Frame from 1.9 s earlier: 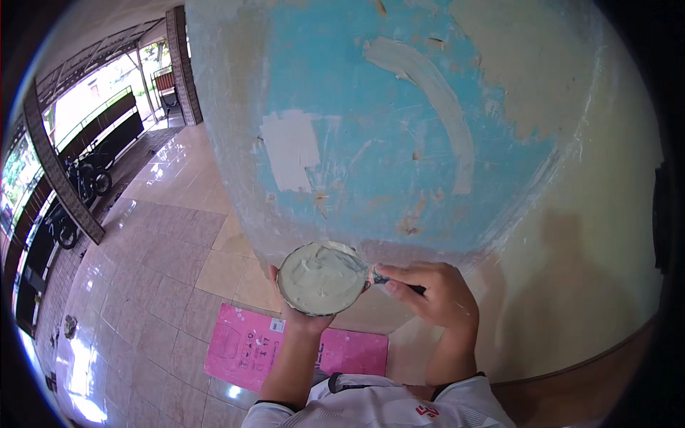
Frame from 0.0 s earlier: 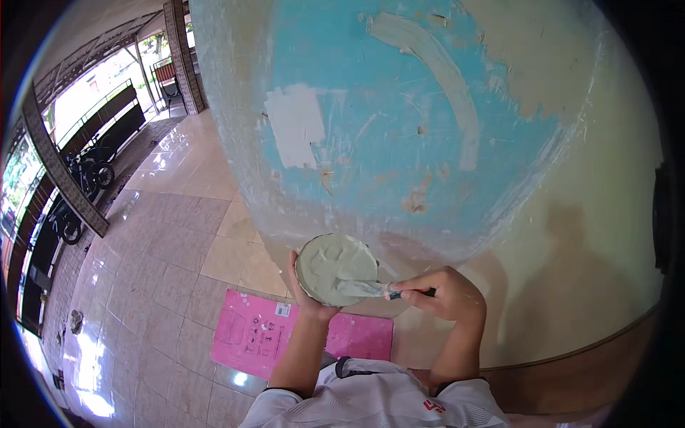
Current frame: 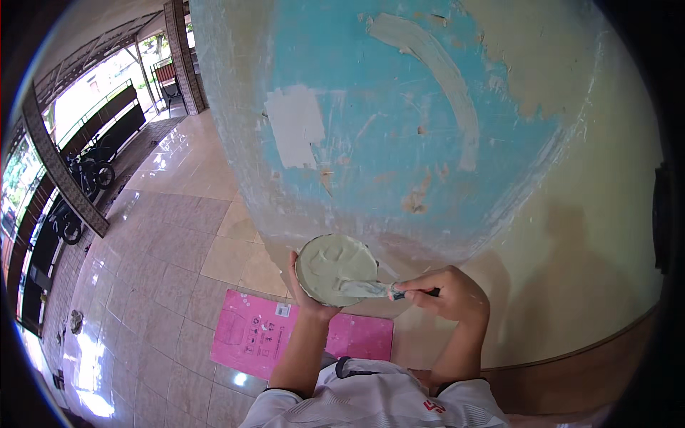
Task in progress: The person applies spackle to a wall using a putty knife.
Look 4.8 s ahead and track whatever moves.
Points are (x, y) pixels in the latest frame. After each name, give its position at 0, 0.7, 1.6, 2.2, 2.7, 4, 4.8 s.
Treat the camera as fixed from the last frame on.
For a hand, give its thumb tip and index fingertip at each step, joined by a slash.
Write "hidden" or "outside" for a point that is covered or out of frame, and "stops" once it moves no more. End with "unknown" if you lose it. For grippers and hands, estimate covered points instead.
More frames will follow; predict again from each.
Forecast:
round tub of pale spackle: (337, 271) (353, 268) (325, 236) (314, 234) (312, 237) (310, 243) (312, 243)
putty knife with red and black handle: (390, 291) (403, 273) (403, 139) (491, 44) (494, 68) (462, 106) (474, 68)
left hand: (292, 254)/(332, 238) (303, 249)/(345, 232) (269, 213)/(330, 190) (257, 213)/(322, 191) (262, 217)/(313, 199) (264, 225)/(311, 209) (267, 226)/(315, 211)
right hand: (410, 293)/(399, 284) (428, 280)/(416, 270) (421, 183)/(418, 145) (484, 72)/(500, 49) (475, 98)/(496, 78) (448, 127)/(468, 107) (455, 96)/(476, 79)

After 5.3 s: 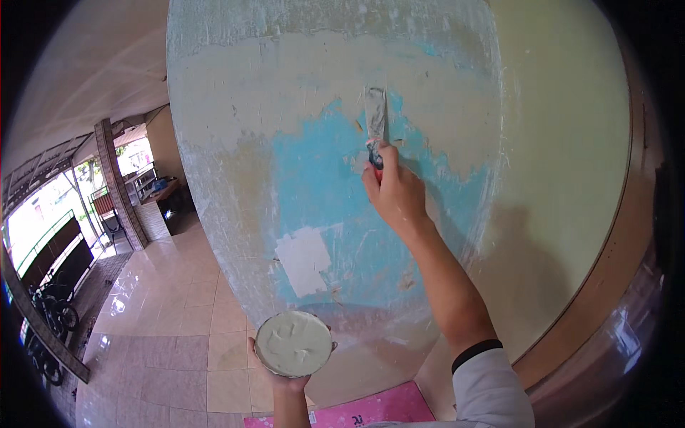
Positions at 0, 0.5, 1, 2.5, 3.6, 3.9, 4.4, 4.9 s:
putty knife with red and black handle: (376, 139) (370, 147) (367, 161) (374, 133) (360, 143) (358, 158) (358, 160) (356, 166)
right hand: (366, 173)/(380, 149) (361, 175)/(374, 155) (358, 187)/(372, 165) (364, 160)/(376, 144) (346, 167)/(362, 152) (348, 183)/(362, 163) (343, 182)/(360, 166) (344, 187)/(359, 173)

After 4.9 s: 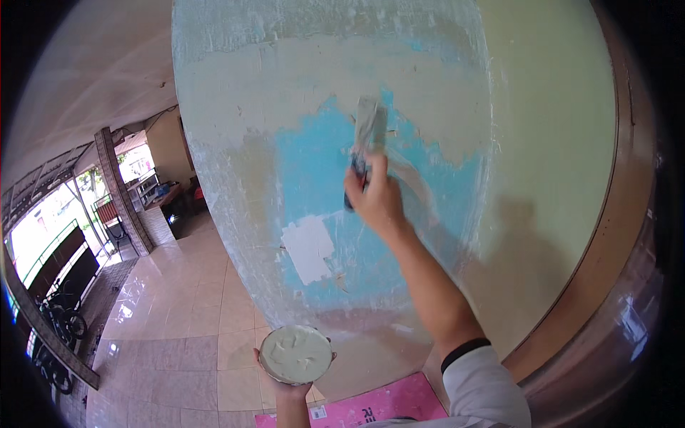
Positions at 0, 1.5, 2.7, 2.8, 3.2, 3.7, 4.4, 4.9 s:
round tub of pale spackle: (295, 354) (304, 357) (308, 361) (306, 361) (306, 360) (303, 360) (309, 355) (305, 339)
putty knife with red and black handle: (360, 151) (354, 335) (350, 348) (348, 351) (349, 347) (348, 352) (346, 345) (349, 300)
left hand: (250, 352)/(288, 327) (257, 358)/(283, 332) (269, 367)/(289, 342) (268, 368)/(288, 342) (268, 367)/(289, 340) (265, 368)/(285, 342) (267, 362)/(287, 336) (255, 343)/(284, 311)
right hand: (348, 174)/(363, 158) (371, 340)/(362, 330) (371, 352)/(353, 342) (370, 353)/(353, 343) (370, 349)/(354, 340) (369, 351)/(353, 345) (368, 347)/(350, 337) (379, 308)/(356, 305)

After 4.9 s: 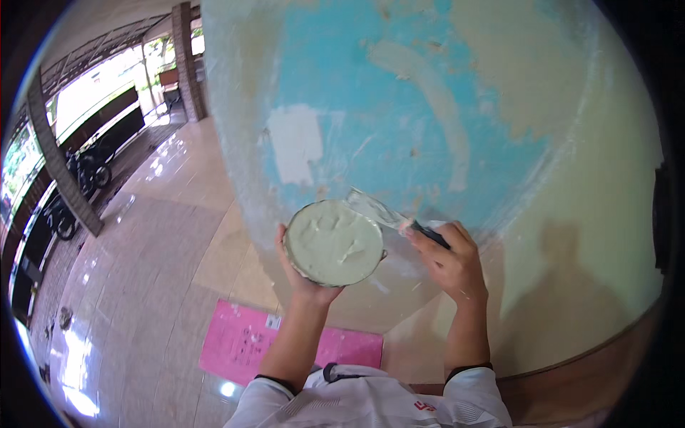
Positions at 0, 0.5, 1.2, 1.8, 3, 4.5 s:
round tub of pale spackle: (333, 243) (321, 232) (314, 233) (309, 231) (302, 229) (297, 232)
putty knife with red and black handle: (399, 220) (389, 186) (460, 123) (455, 138) (467, 118) (461, 106)
left hand: (279, 227)/(325, 204) (267, 214)/(316, 193) (267, 209)/(317, 194) (262, 211)/(310, 193) (259, 213)/(303, 196) (257, 218)/(297, 201)
right hand: (423, 245)/(406, 228) (401, 218)/(397, 189) (447, 145)/(469, 123) (444, 158)/(462, 139) (451, 137)/(469, 124) (446, 125)/(463, 112)

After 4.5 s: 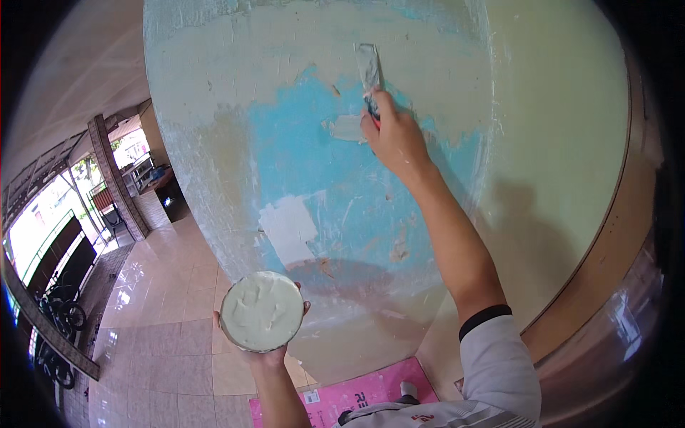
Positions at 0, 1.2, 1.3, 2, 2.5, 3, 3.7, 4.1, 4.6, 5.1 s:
putty knife with red and black handle: (370, 92) (360, 156) (381, 116) (377, 111) (370, 110) (362, 117) (360, 127) (345, 158) (351, 145) (375, 132)
right hand: (364, 120)/(376, 97) (355, 176)/(364, 152) (368, 143)/(379, 121) (369, 130)/(379, 109) (363, 132)/(371, 111) (353, 138)/(364, 116) (347, 151)/(360, 128) (339, 176)/(346, 154) (341, 162)/(350, 141) (362, 153)/(373, 130)

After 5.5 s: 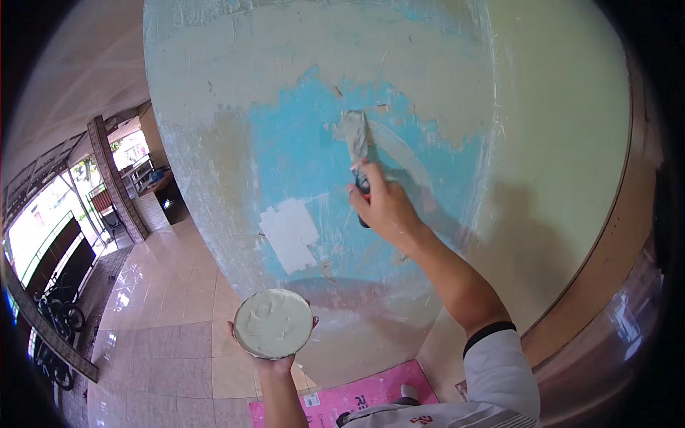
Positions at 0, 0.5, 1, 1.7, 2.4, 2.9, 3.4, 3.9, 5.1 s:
round tub of pale spackle: (273, 323) (274, 323) (273, 323) (282, 324) (290, 333) (328, 323) (352, 319) (353, 310) (365, 300)
putty knife with red and black handle: (359, 165) (355, 168) (373, 161) (344, 292) (359, 291) (373, 302) (401, 300) (408, 295) (422, 284)
left hand: (226, 324)/(258, 293) (227, 324)/(261, 294) (227, 325)/(258, 296) (234, 325)/(264, 297) (241, 334)/(270, 305) (280, 328)/(309, 300) (300, 326)/(331, 294) (299, 318)/(331, 284) (312, 304)/(344, 274)
right hand: (351, 181)/(359, 160) (347, 184)/(356, 160) (363, 180)/(374, 159) (363, 292)/(349, 279) (371, 296)/(366, 293) (402, 305)/(379, 292) (427, 300)/(405, 290) (435, 295)/(415, 285) (446, 286)/(431, 276)

